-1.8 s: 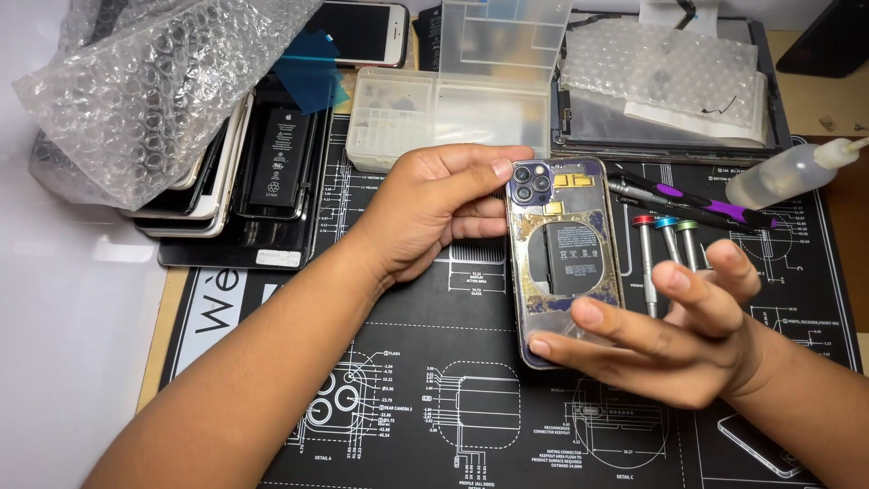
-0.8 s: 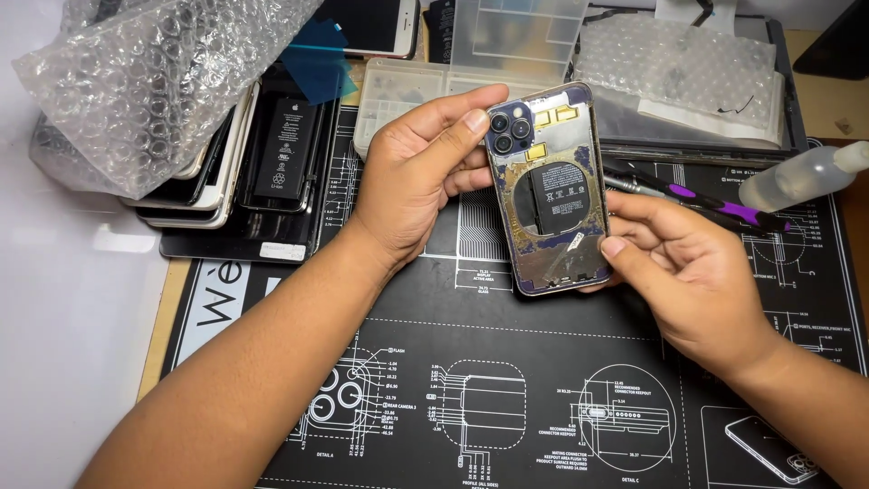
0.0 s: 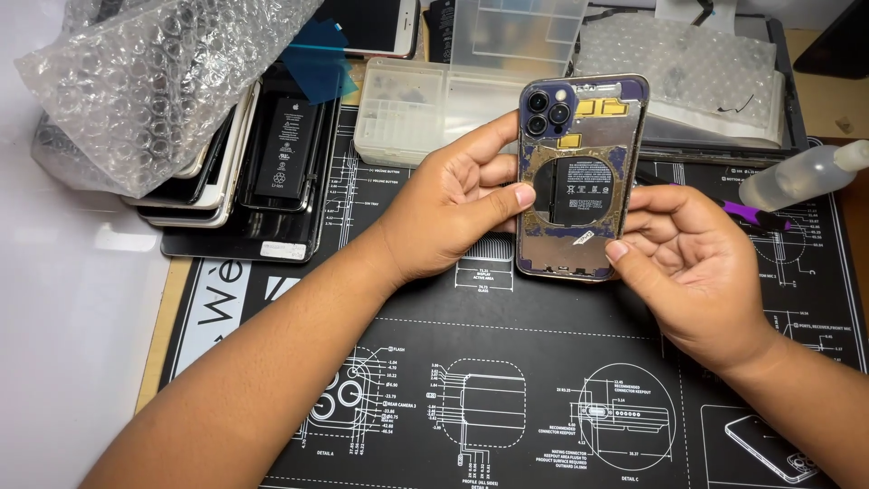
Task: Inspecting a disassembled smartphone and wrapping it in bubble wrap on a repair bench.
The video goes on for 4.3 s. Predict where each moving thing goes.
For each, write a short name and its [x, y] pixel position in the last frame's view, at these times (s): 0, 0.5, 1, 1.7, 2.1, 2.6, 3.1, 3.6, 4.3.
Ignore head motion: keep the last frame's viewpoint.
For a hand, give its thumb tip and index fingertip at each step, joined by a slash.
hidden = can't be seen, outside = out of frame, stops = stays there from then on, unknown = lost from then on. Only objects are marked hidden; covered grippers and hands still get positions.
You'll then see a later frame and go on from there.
purple smartphone with back glass removed: [578, 178] [577, 177] [575, 182] [581, 241] [579, 241] [579, 242] [583, 245] [598, 252] [611, 263]
left hand: [531, 191]/[545, 109] [527, 175]/[547, 121] [529, 172]/[551, 133] [554, 208]/[580, 192] [584, 256]/[575, 187] [581, 251]/[574, 184] [595, 258]/[580, 190] [572, 228]/[601, 192] [582, 241]/[616, 199]
right hand: [616, 249]/[623, 205] [612, 237]/[612, 193] [606, 246]/[611, 204] [625, 221]/[598, 231] [628, 221]/[604, 248] [626, 221]/[606, 253] [615, 243]/[606, 252] [637, 238]/[620, 221] [674, 225]/[659, 212]

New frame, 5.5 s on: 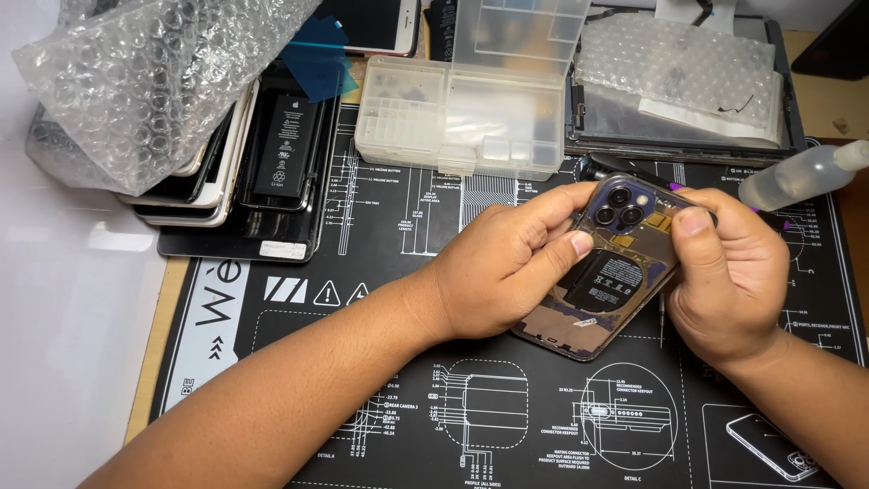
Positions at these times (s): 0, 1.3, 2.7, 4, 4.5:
purple smartphone with back glass removed: [610, 265] [612, 264] [668, 198] [551, 257] [544, 259]
left hand: [582, 240]/[616, 191] [572, 243]/[616, 192] [560, 213]/[599, 178] [575, 297]/[533, 218] [570, 298]/[526, 226]
right hand: [691, 215]/[667, 204] [669, 241]/[658, 214] [741, 201]/[745, 177] [684, 175]/[675, 156] [623, 152]/[661, 110]

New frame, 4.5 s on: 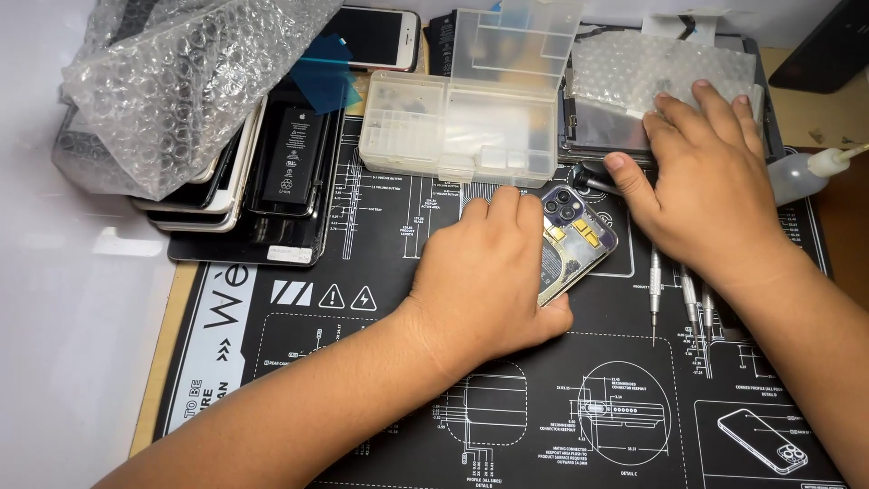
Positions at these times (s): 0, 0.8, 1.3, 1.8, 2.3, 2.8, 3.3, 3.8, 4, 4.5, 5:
purple smartphone with back glass removed: [539, 262] [542, 252] [539, 241] [510, 150] [525, 156] [529, 153] [535, 164] [518, 161] [518, 168] [539, 179] [524, 182]
small bubble wrap pouch: [660, 79] [750, 135] [676, 380] [672, 357] [655, 353] [650, 353] [637, 338] [615, 341] [615, 339] [625, 338] [625, 329]
left hand: [565, 300]/[522, 231] [573, 290]/[521, 219] [580, 269]/[514, 192] [549, 148]/[507, 107] [552, 161]/[530, 119] [572, 165]/[506, 118] [582, 175]/[535, 143] [576, 180]/[479, 151] [575, 185]/[478, 152] [576, 198]/[502, 160] [551, 200]/[460, 147]
right hand: [612, 160]/[647, 122] [804, 156]/[810, 123] [644, 364]/[647, 377] [629, 348]/[574, 324] [641, 333]/[531, 308] [648, 335]/[547, 299] [663, 310]/[558, 198] [641, 306]/[552, 242] [653, 289]/[548, 233] [654, 274]/[538, 251] [594, 248]/[589, 278]

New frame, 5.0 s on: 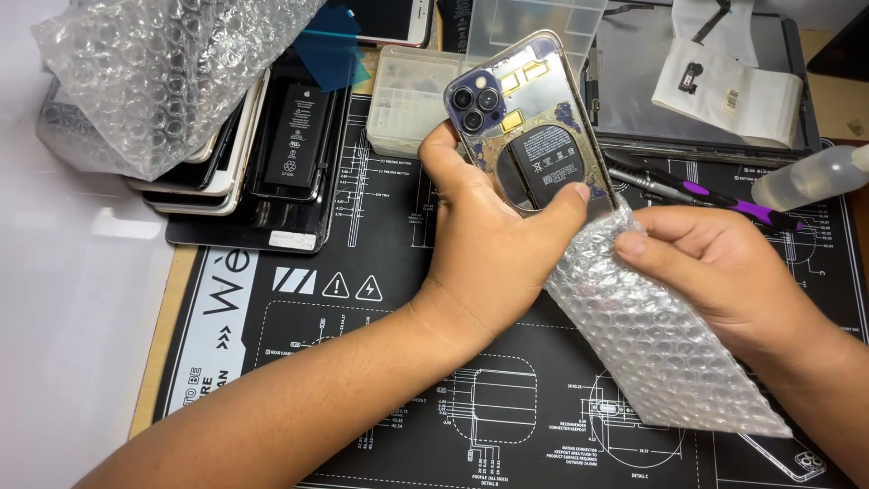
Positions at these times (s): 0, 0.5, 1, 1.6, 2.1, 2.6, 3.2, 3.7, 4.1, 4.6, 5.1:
purple smartphone with back glass removed: [546, 167] [549, 165] [578, 182] [595, 210] [610, 233] [614, 256] [614, 279] [618, 286] [624, 290] [607, 242] [556, 239]
small bubble wrap pouch: [654, 330] [654, 313] [629, 320] [627, 313] [612, 301] [612, 293] [616, 281] [618, 285] [624, 287] [607, 242] [557, 239]
left hand: [575, 187]/[477, 128] [593, 191]/[500, 133] [581, 186]/[521, 137] [528, 129]/[546, 83] [557, 142]/[595, 107] [572, 165]/[612, 139] [602, 193]/[622, 188] [608, 214]/[617, 203] [616, 212]/[595, 164] [630, 304]/[582, 154] [566, 304]/[575, 161]
right hand: [616, 240]/[609, 272] [655, 211]/[695, 270] [618, 241]/[587, 242] [636, 230]/[597, 217] [642, 223]/[597, 201] [651, 215]/[601, 194] [655, 212]/[612, 192] [652, 216]/[611, 194] [658, 215]/[621, 194] [698, 209]/[699, 188] [652, 244]/[642, 180]

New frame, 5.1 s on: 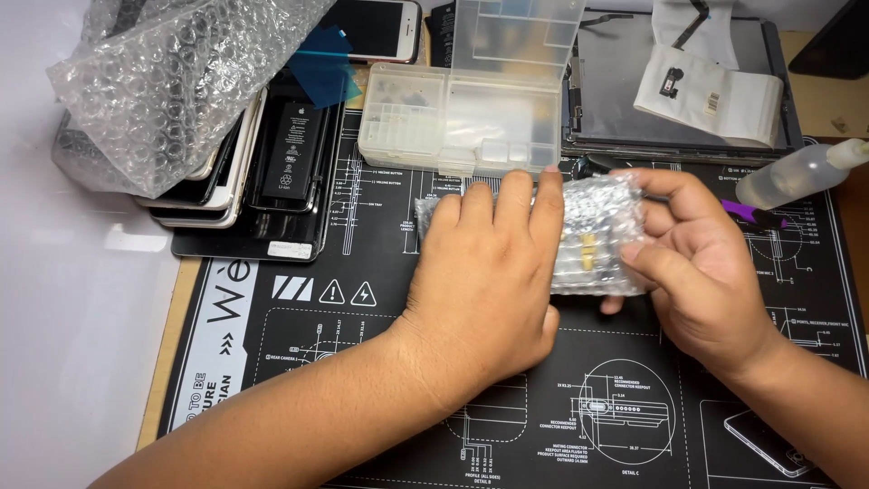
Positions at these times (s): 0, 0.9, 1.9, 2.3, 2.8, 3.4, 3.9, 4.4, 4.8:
purple smartphone with back glass removed: [530, 242] [490, 244] [492, 230] stops
small bubble wrap pouch: [530, 242] [491, 243] [494, 229] stops
left hand: [549, 305]/[549, 168] [517, 290]/[515, 185] [374, 171]/[399, 137] [391, 173]/[402, 153] [384, 294]/[420, 281] [349, 231]/[373, 254] [319, 200]/[340, 213] [343, 164]/[336, 193] [313, 211]/[334, 204]
right hand: [627, 244]/[617, 183] [598, 255]/[570, 223] [541, 289]/[546, 220] [541, 280]/[545, 211] [548, 265]/[547, 205] [541, 276]/[544, 207] [541, 284]/[547, 214] stops

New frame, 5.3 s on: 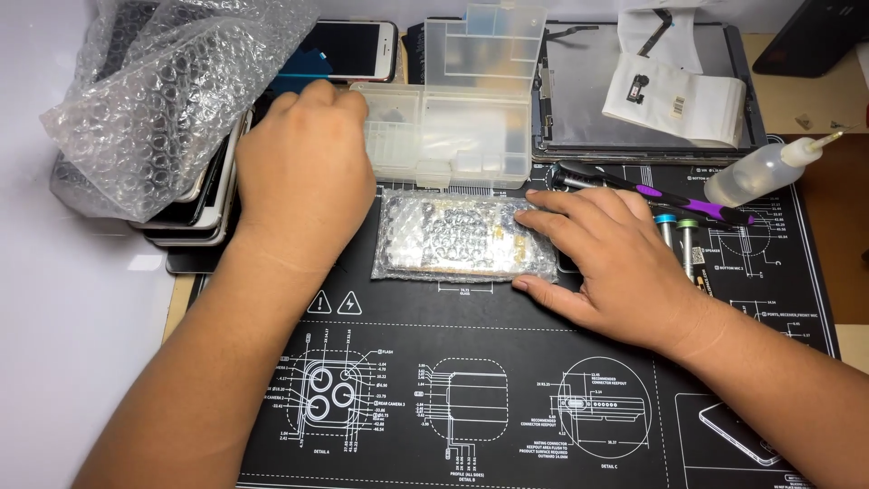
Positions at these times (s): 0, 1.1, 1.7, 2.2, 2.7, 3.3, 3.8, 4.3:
left hand: [329, 152]/[345, 132] [389, 196]/[395, 135] [422, 155]/[391, 135] [467, 185]/[459, 158] [470, 177]/[457, 162] [469, 172]/[462, 174] [505, 138]/[517, 160] [474, 113]/[486, 141]
right hand: [520, 285]/[520, 217] [521, 283]/[513, 204] stops

